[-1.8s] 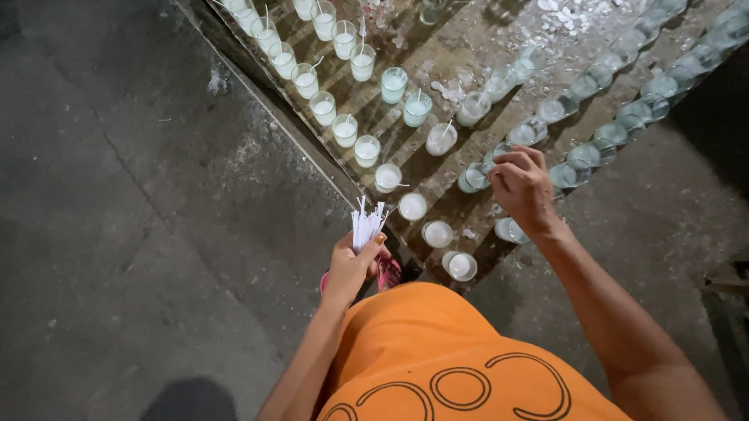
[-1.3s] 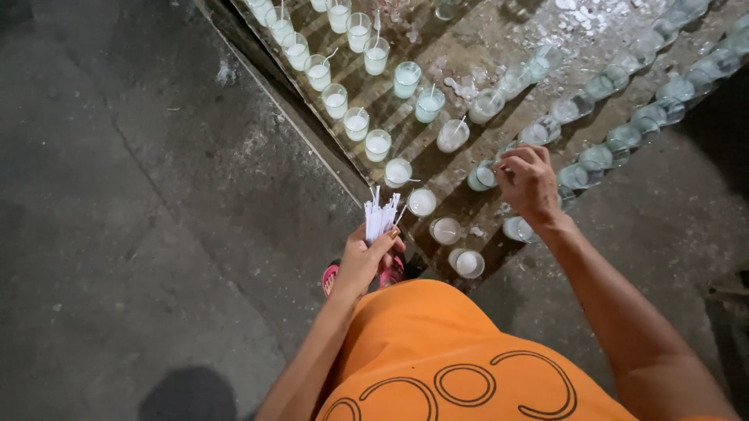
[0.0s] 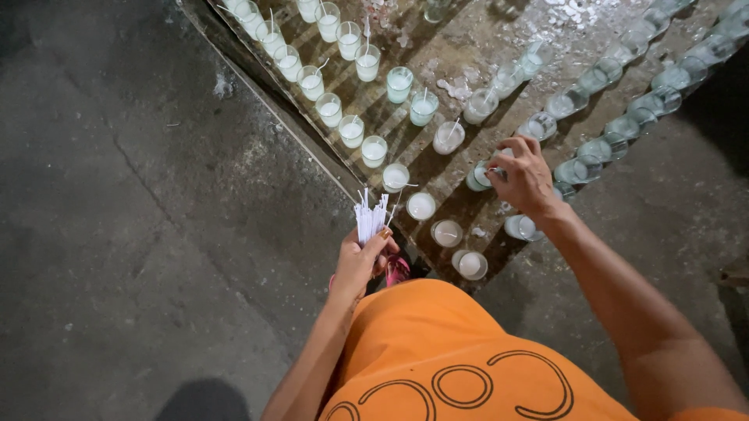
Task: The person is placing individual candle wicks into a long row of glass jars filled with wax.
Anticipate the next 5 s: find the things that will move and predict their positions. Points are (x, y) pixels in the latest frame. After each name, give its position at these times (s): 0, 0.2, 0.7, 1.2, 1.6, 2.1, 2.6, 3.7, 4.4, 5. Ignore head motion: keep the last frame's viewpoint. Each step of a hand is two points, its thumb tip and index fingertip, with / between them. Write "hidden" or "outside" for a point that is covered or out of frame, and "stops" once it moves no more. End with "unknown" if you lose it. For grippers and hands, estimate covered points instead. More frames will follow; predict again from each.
bundle of white wicks: (371, 220) (369, 218) (373, 217) (386, 235) (385, 242) (415, 258) (380, 241) (422, 245) (409, 232) (422, 235)
single white wick: hidden hidden hidden (419, 235) (422, 248) (450, 280) (472, 269) (498, 238) hidden hidden
left hand: (386, 231)/(389, 234) (386, 229)/(389, 235) (392, 227)/(396, 234) (405, 246)/(403, 265) (405, 249)/(405, 274) (431, 273)/(429, 276) (399, 256)/(399, 258) (435, 262)/(435, 261) (425, 248)/(428, 256) (440, 246)/(444, 250)
right hand: (490, 171)/(492, 169) (489, 173)/(490, 172) (493, 171)/(493, 158) (409, 245)/(411, 244) (425, 249)/(424, 248) (450, 282)/(451, 277) (474, 271)/(478, 268) (520, 238)/(513, 234) (436, 242)/(433, 237) (442, 234)/(440, 232)

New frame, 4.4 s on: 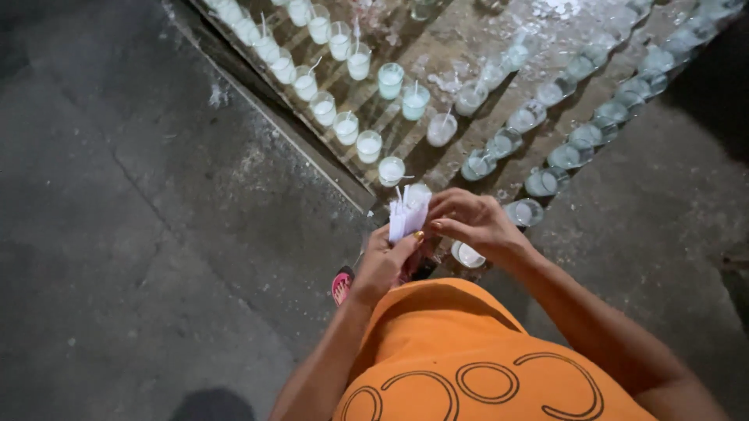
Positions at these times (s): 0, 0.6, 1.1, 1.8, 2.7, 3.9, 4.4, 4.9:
bundle of white wicks: (406, 219) (418, 219) (411, 206) (316, 210) (335, 195) (290, 193) (303, 178) (297, 179)
single white wick: hidden (438, 203) (444, 195) (354, 212) (387, 189) (527, 136) (518, 136) (515, 141)
left hand: (422, 233)/(426, 241) (436, 229)/(441, 233) (437, 214)/(436, 228) (342, 207)/(346, 217) (366, 209)/(366, 210) (314, 206)/(317, 211) (325, 189)/(327, 199) (316, 185)/(323, 196)
right hand: (433, 226)/(429, 221) (438, 218)/(436, 216) (441, 206)/(441, 207) (347, 213)/(352, 215) (373, 193)/(371, 192) (527, 139)/(526, 140) (522, 138)/(521, 139) (513, 138)/(516, 139)

